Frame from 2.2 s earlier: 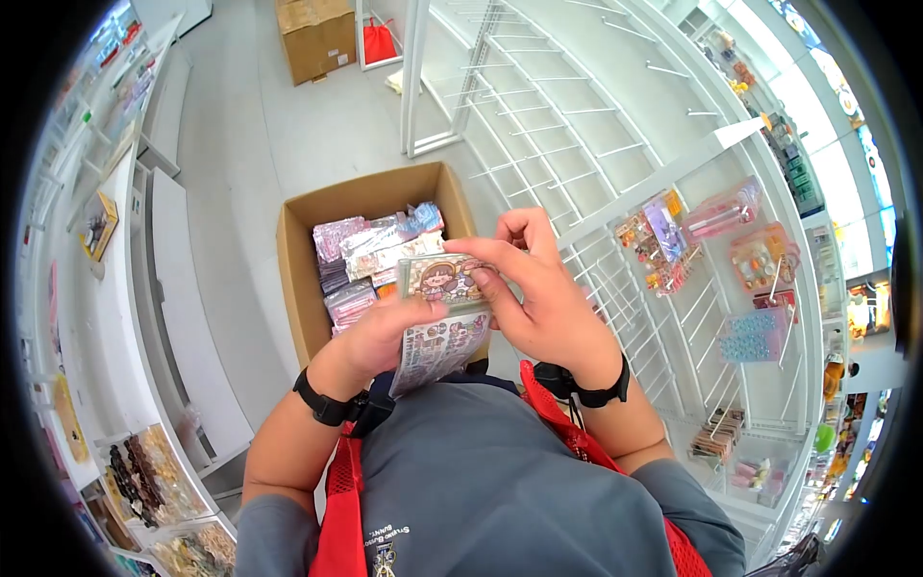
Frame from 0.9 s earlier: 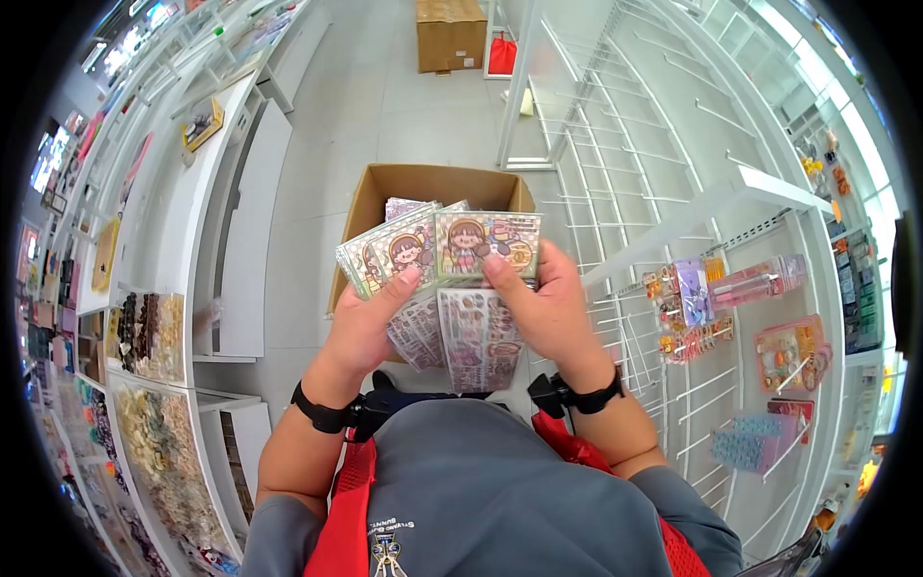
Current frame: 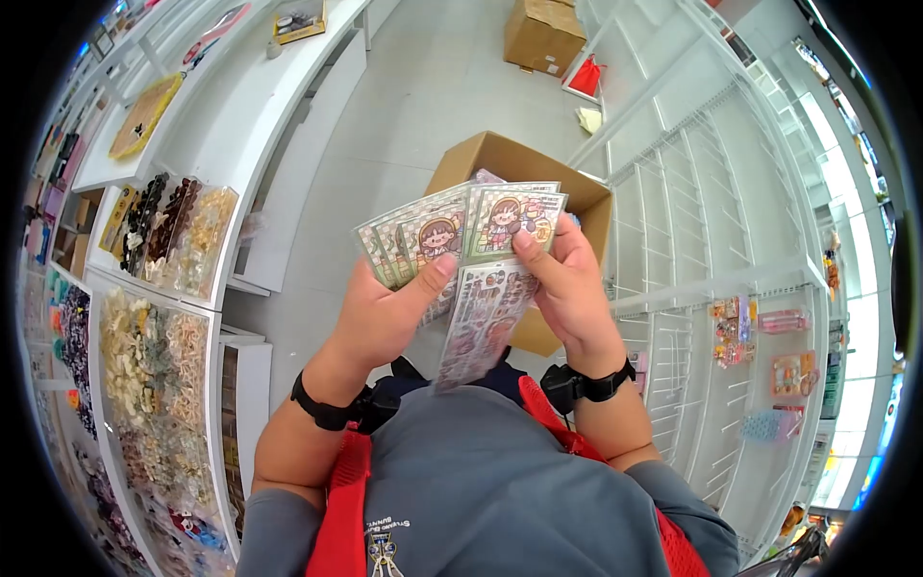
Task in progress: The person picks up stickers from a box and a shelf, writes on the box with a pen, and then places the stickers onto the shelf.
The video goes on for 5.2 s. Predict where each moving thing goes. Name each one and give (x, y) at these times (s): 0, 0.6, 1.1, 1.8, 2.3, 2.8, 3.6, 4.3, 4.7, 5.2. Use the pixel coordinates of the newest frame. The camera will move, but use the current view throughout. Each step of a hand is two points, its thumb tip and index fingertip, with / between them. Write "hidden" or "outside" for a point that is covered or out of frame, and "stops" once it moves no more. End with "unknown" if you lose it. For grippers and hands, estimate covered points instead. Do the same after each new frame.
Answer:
stack of green-topped cartoon sticker sheets: (464, 277) (380, 174) (381, 69) (343, 44) (373, 36) (448, 19) (506, 44) (498, 77) (508, 120) (524, 154)
left hand: (448, 254)/(459, 227) (327, 154)/(342, 143) (335, 48)/(352, 66) (327, 40)/(357, 34) (363, 26)/(380, 39) (435, 15)/(454, 30) (497, 43)/(510, 56) (489, 73)/(491, 88) (498, 117)/(492, 134) (509, 133)/(502, 144)
right hand: (523, 231)/(513, 204) (462, 113)/(443, 103) (422, 43)/(419, 35) (342, 22)/(354, 20) outside outside (510, 33)/(517, 47) (492, 82)/(501, 82) (512, 131)/(518, 134) (530, 148)/(532, 158)

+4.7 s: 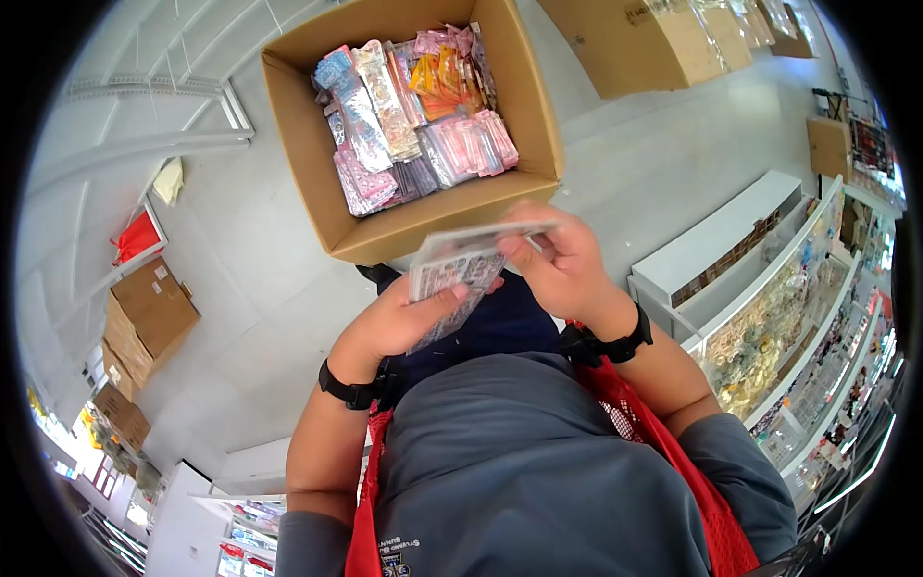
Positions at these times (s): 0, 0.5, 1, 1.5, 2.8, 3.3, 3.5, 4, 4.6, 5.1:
stack of green-topped cartoon sticker sheets: (459, 270) (476, 184) (380, 153) (385, 145) (437, 138) (432, 138) stops
left hand: (467, 289)/(489, 264) (445, 241)/(461, 231) (359, 199)/(381, 188) (379, 171)/(396, 164) (430, 175)/(428, 180) (429, 184)/(423, 192) (433, 180)/(425, 188) (384, 201)/(377, 207) (331, 297)/(340, 311) (371, 341)/(373, 341)
right hand: (505, 244)/(492, 229) (466, 181)/(460, 161) (362, 150)/(387, 119) (370, 122)/(387, 100) (435, 117)/(444, 107) (433, 122)/(448, 118) (447, 118)/(460, 119) (569, 147)/(572, 154) (658, 314)/(655, 318) (657, 374)/(653, 377)

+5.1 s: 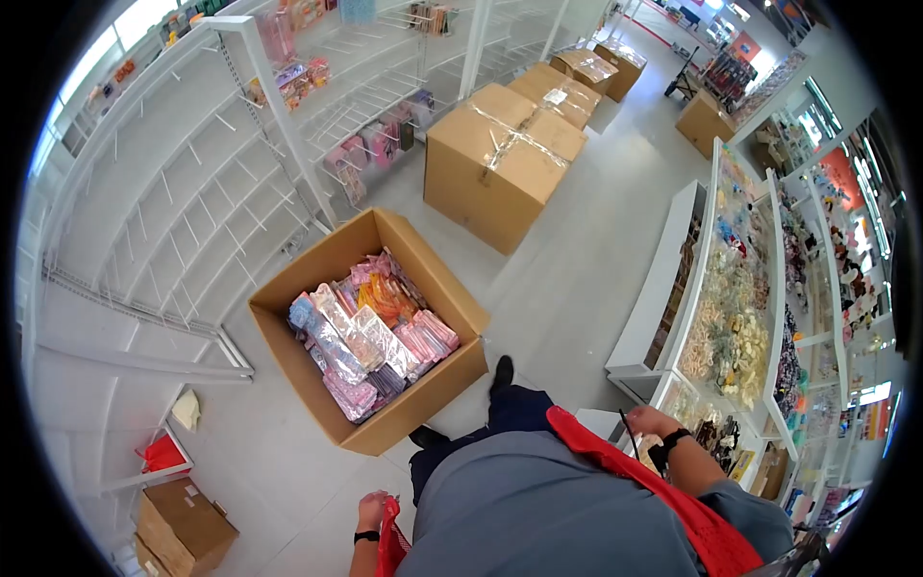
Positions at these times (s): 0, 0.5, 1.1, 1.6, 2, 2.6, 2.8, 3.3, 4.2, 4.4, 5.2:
left hand: (386, 493)/(388, 494) (488, 455)/(486, 462) (512, 430)/(510, 435) (506, 435)/(505, 438) (537, 410)/(535, 413) (603, 274)/(599, 271) (609, 211)/(607, 205) (535, 295)/(533, 303) (377, 224)/(378, 227) (378, 205)/(376, 206) (354, 201)/(352, 203)
right hand: (625, 417)/(626, 422) (646, 350)/(642, 352) (619, 333)/(617, 337) (615, 310)/(615, 313) (644, 284)/(643, 288) (669, 242)/(667, 247) (654, 233)/(652, 239) (674, 206)/(671, 209) (467, 105)/(468, 110) (425, 126)/(426, 130) (350, 161)/(341, 158)

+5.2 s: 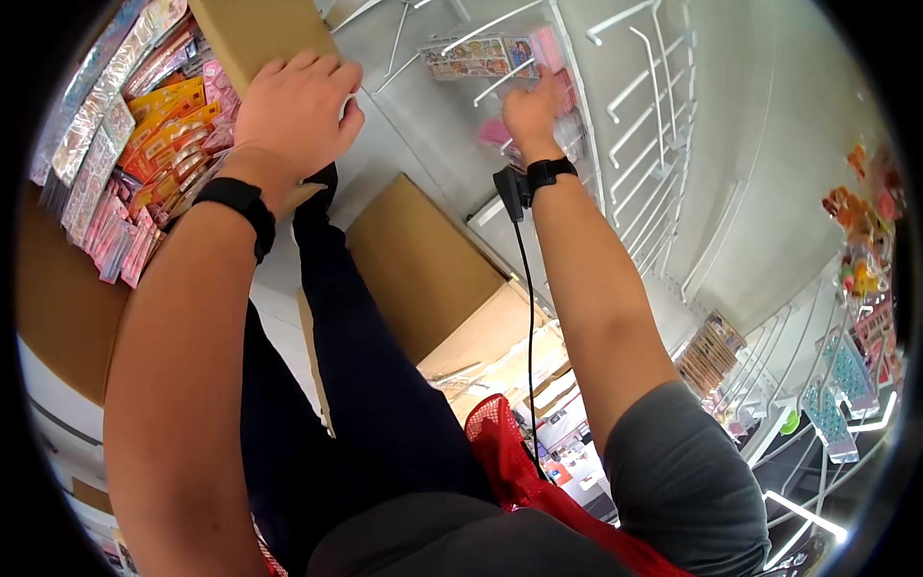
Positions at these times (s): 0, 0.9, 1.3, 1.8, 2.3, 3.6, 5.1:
stack of blue and pink cartoon sticker sheets: (525, 95) (516, 95) (466, 94) (421, 96) (434, 129) outside hidden
left hand: (346, 99)/(342, 90) (355, 99)/(339, 101) (354, 101)/(336, 103) (273, 199)/(273, 190) (160, 381)/(159, 376) outside unknown
right hand: (520, 88)/(538, 67) (524, 70)/(535, 68) (487, 106)/(497, 101) (483, 115)/(491, 108) (482, 134)/(485, 119) outside unknown

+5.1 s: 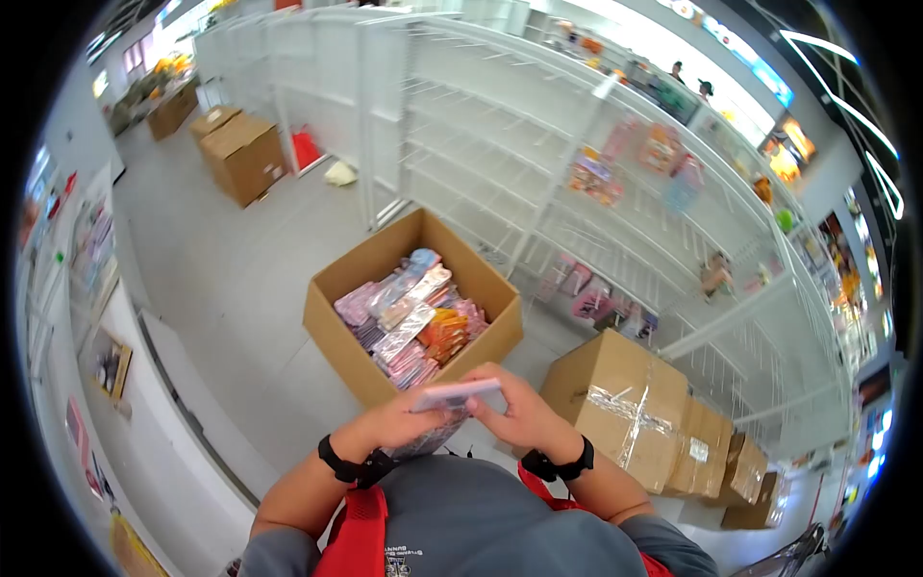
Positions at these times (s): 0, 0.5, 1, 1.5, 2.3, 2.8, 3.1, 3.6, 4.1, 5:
stack of blue and pink cartoon sticker sheets: (444, 411) (265, 357) (196, 322) (195, 311) (275, 272) (359, 250) (413, 233) (422, 248) (301, 264) (134, 301)
left hand: (451, 416)/(469, 392) (254, 347)/(279, 323) (172, 311)/(193, 288) (162, 306)/(178, 279) (223, 275)/(241, 250) (322, 232)/(328, 212) (355, 217)/(374, 200) (394, 233)/(383, 217) (250, 267)/(266, 246) (115, 290)/(127, 272)
right hand: (471, 408)/(467, 381) (268, 334)/(270, 313) (180, 292)/(188, 280) (211, 236)/(214, 230) (308, 197)/(311, 184) (376, 203)/(367, 204) (463, 178)/(453, 163) (442, 199)/(421, 196) (351, 196)/(339, 188) (137, 261)/(139, 260)

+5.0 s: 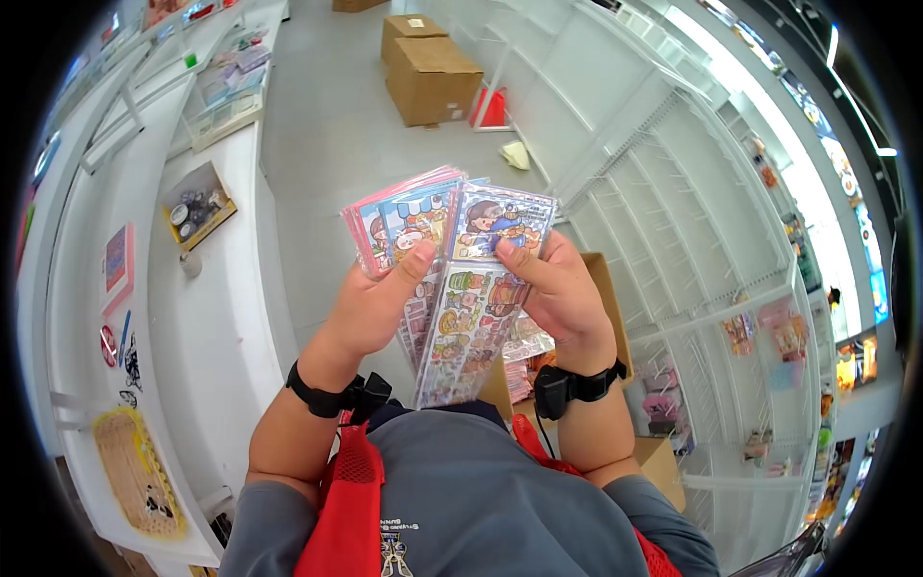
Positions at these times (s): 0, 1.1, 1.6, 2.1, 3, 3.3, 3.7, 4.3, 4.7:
stack of blue and pink cartoon sticker sheets: (454, 284) (429, 118) (378, 98) (328, 78) (335, 112) (359, 108) (395, 82) (453, 132) (510, 185)
left hand: (424, 245)/(443, 221) (382, 109)/(381, 97) (332, 91)/(334, 88) (299, 87)/(307, 82) (349, 127)/(358, 105) (372, 128)/(380, 111) (400, 100)/(411, 103) (437, 151)/(461, 155) (501, 195)/(517, 202)
right hand: (506, 241)/(485, 225) (475, 84)/(453, 78) (418, 68)/(407, 66) (346, 57)/(341, 55) (346, 87)/(349, 75) (383, 67)/(371, 52) (396, 79)/(387, 39) (472, 127)/(478, 114) (539, 175)/(543, 170)

